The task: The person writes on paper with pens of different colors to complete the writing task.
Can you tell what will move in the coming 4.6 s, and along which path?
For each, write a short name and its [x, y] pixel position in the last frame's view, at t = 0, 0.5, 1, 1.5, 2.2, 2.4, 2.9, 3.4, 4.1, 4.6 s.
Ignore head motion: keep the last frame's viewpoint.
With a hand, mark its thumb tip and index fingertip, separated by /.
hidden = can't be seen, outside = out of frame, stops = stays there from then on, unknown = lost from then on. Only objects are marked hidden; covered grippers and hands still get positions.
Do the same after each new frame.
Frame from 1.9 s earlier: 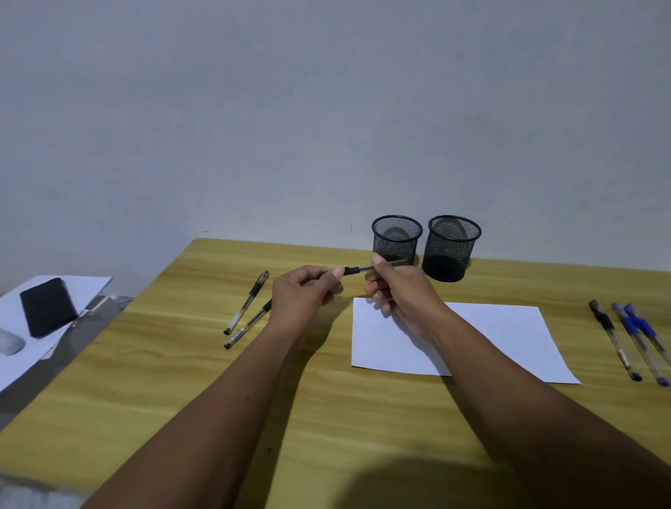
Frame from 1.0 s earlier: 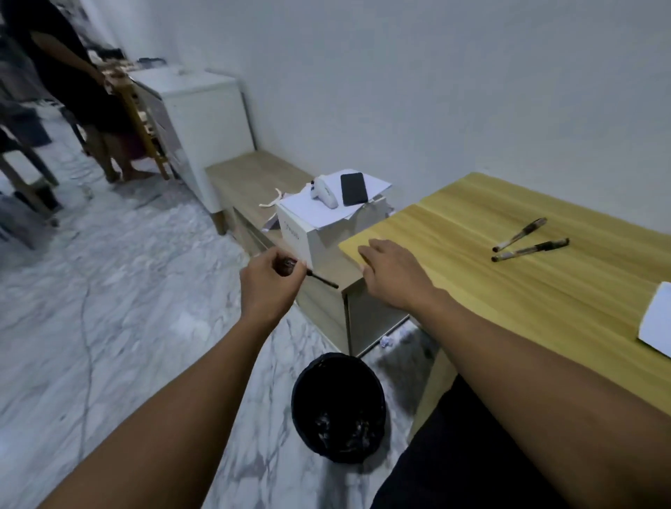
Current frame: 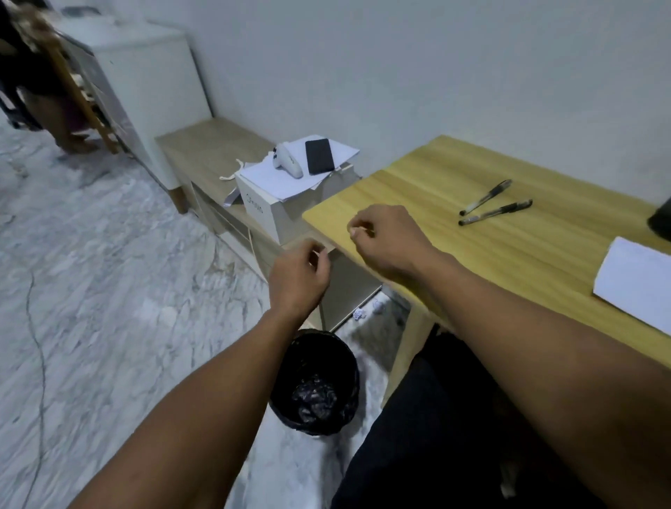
black gel pen with clear barrel: [496, 212] [496, 212] [504, 218] [660, 140] outside outside outside outside outside outside
left hand: [325, 252]/[323, 256] [479, 200]/[473, 190] [483, 209]/[473, 210] [582, 163]/[568, 143] outside [668, 231]/[657, 241] [650, 274]/[635, 272] [642, 272]/[639, 267] stops
right hand: [355, 229]/[352, 229] [522, 203]/[504, 192] [510, 216]/[507, 217] [638, 159]/[637, 161] outside outside outside outside outside outside

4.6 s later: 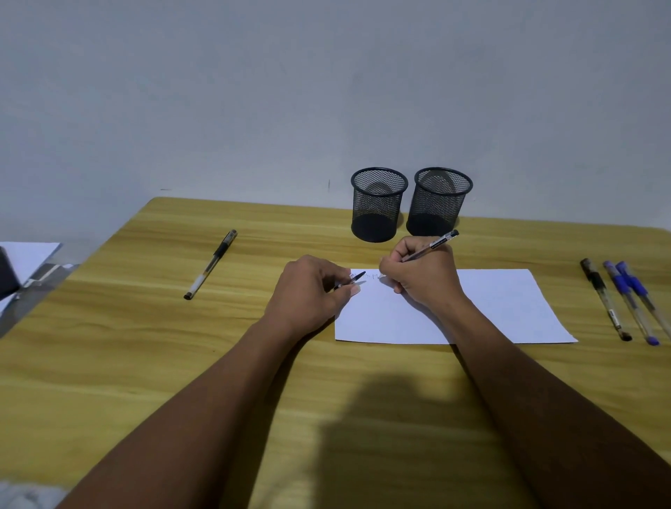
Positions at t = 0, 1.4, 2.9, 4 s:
black gel pen with clear barrel: [420, 253] [465, 232] [573, 292] [573, 292]
black gel pen with white label: [211, 264] [211, 264] [211, 264] [269, 209]
left hand: [356, 286]/[353, 283] [406, 256]/[404, 250] [397, 254]/[387, 220] [257, 258]/[239, 235]
right hand: [384, 263]/[392, 271] [423, 229]/[435, 243] [451, 225]/[446, 233] [255, 202]/[254, 228]

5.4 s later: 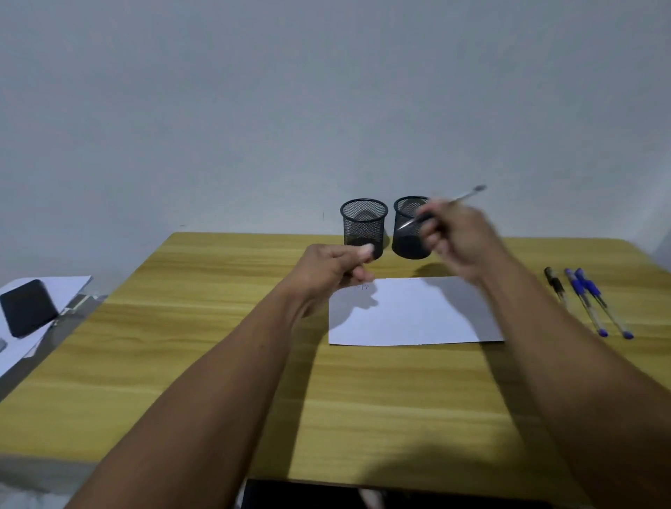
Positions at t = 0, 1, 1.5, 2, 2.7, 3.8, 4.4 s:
black gel pen with white label: [442, 207] [409, 268] [409, 269] [409, 268] [428, 243] [470, 251] [507, 259]
left hand: [362, 255]/[363, 267] [370, 306]/[358, 307] [371, 306]/[362, 304] [371, 306]/[363, 302] [372, 288]/[366, 287] [429, 282]/[423, 280] [458, 275]/[443, 245]
right hand: [431, 199]/[423, 214] [381, 273]/[394, 280] [383, 274]/[393, 281] [385, 278]/[396, 284] [404, 243]/[404, 255] [439, 245]/[434, 262] [513, 263]/[507, 261]

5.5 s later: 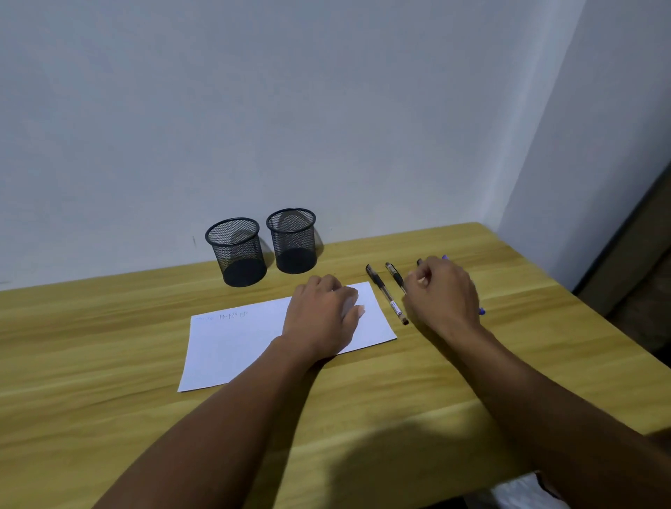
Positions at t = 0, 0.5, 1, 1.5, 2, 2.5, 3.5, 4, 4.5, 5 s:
black gel pen with clear barrel: [398, 280] [398, 280] [414, 271] [428, 263] [418, 261] [406, 259] [220, 166] [233, 209] [241, 236] [238, 236]
black gel pen with white label: [387, 294] [387, 294] [402, 280] [415, 269] [426, 259] [410, 256] [212, 152] [224, 192] [237, 235] [233, 236]
black gel pen with clear barrel: [432, 291] [432, 291] [433, 263] [429, 263] [419, 263] [409, 262] [227, 179] [240, 217] [247, 234] [242, 236]
pair of blue pens: [472, 298] [456, 283] [464, 275] [458, 271] [453, 265] [451, 266] [288, 169] [283, 206] [289, 221] [292, 222]
left hand: [361, 303]/[356, 292] [438, 292]/[399, 274] [439, 292]/[420, 269] [422, 292]/[414, 276] [417, 297]/[403, 275] [412, 287]/[395, 270] [237, 158]/[241, 168] [246, 195]/[245, 204] [255, 213]/[243, 208] [260, 230]/[221, 195]
right hand: [414, 274]/[416, 283] [445, 289]/[457, 279] [458, 293]/[468, 278] [467, 284]/[464, 276] [457, 284]/[458, 274] [456, 283]/[456, 274] [282, 174]/[286, 176] [278, 213]/[284, 210] [281, 206]/[287, 196] [291, 204]/[298, 184]

